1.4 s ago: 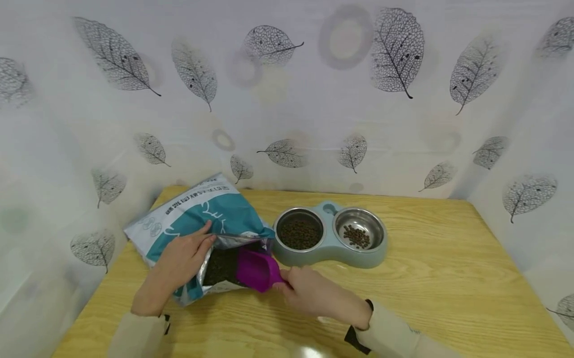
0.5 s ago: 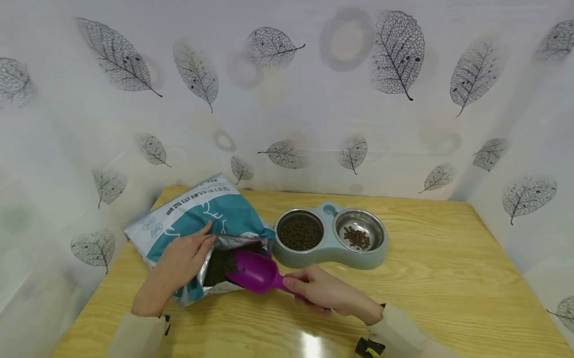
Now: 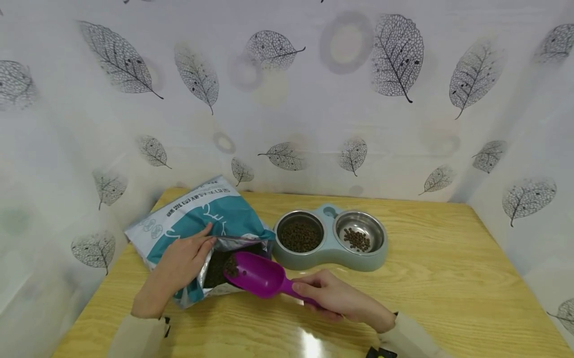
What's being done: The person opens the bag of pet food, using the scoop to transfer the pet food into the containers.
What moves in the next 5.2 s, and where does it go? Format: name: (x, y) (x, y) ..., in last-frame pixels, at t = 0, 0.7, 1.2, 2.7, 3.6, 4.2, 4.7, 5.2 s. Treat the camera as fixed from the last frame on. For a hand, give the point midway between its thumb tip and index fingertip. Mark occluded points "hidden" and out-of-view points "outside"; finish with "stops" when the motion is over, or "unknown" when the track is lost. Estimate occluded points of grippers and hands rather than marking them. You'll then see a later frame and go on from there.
purple plastic scoop: (263, 276) (292, 258) (345, 237) (360, 225) (276, 271) (258, 270) (264, 271) (284, 270)
right hand: (289, 290) (325, 275) (373, 257) (383, 248) (296, 289) (273, 288) (287, 282) (321, 287)

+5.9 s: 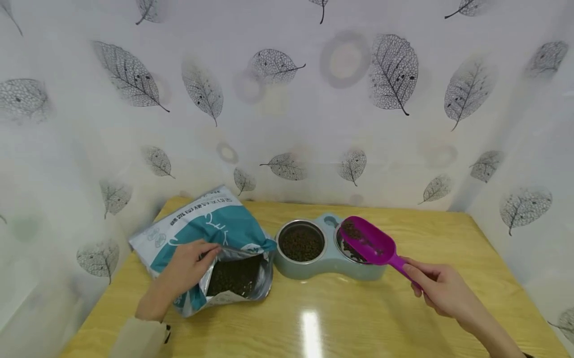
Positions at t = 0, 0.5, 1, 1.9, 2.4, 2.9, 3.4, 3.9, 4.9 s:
purple plastic scoop: (372, 243) (384, 242) (384, 239) (287, 282) (270, 283) (258, 281) (267, 285) (275, 285) (347, 245)
right hand: (399, 265) (404, 261) (401, 263) (316, 296) (287, 302) (281, 288) (296, 295) (309, 299) (382, 271)

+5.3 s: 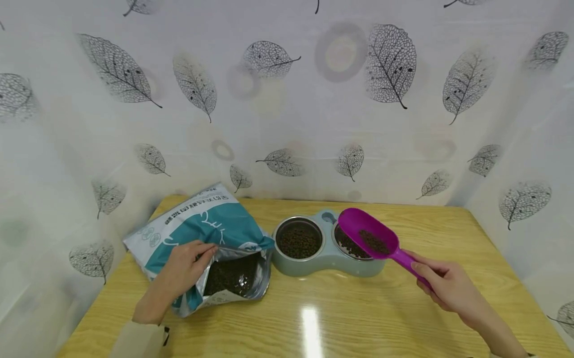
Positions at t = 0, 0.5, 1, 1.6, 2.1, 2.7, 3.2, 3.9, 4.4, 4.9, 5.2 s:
purple plastic scoop: (374, 237) (380, 240) (382, 236) (341, 252) (292, 280) (264, 284) (253, 281) (266, 287) (280, 271) (317, 257) (351, 242)
right hand: (407, 259) (408, 257) (404, 258) (379, 271) (325, 292) (287, 285) (280, 282) (302, 290) (319, 282) (353, 274) (382, 262)

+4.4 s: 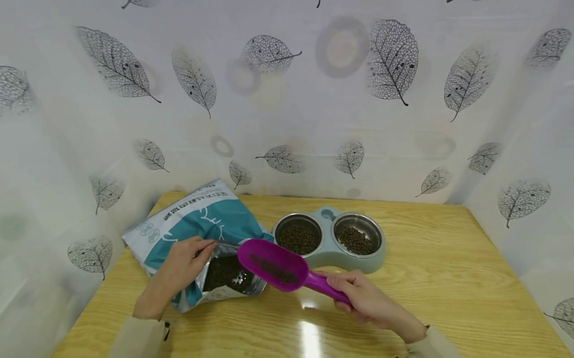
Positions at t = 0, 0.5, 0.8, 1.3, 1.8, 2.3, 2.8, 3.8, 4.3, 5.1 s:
purple plastic scoop: (280, 267) (316, 254) (351, 239) (374, 232) (376, 228) (351, 234) (299, 272) (263, 272) (260, 280) (273, 263)
right hand: (319, 279) (352, 271) (382, 259) (401, 251) (395, 250) (381, 259) (332, 288) (272, 289) (289, 288) (314, 279)

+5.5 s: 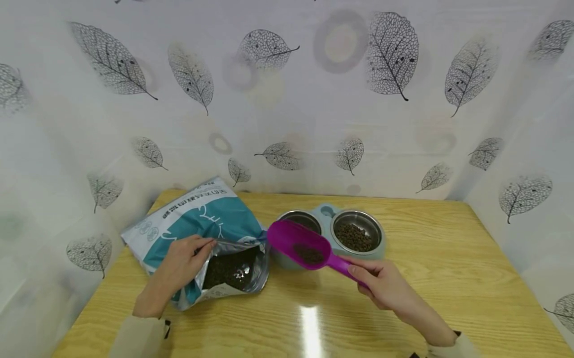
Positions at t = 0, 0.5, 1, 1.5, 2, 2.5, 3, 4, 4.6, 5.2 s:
purple plastic scoop: (305, 248) (366, 228) (381, 223) (378, 221) (325, 249) (277, 281) (257, 275) (263, 278) (269, 265) (344, 232)
right hand: (343, 264) (393, 247) (397, 246) (397, 250) (362, 269) (308, 286) (286, 279) (298, 282) (312, 276) (383, 248)

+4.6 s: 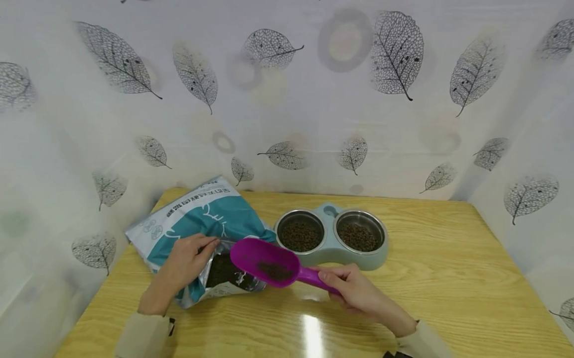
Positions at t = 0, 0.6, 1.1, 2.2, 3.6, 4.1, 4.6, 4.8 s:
purple plastic scoop: (272, 265) (347, 232) (382, 228) (387, 224) (276, 280) (259, 276) (251, 273) (254, 274)
right hand: (314, 275) (386, 248) (407, 244) (404, 250) (306, 285) (292, 283) (280, 277) (287, 278)

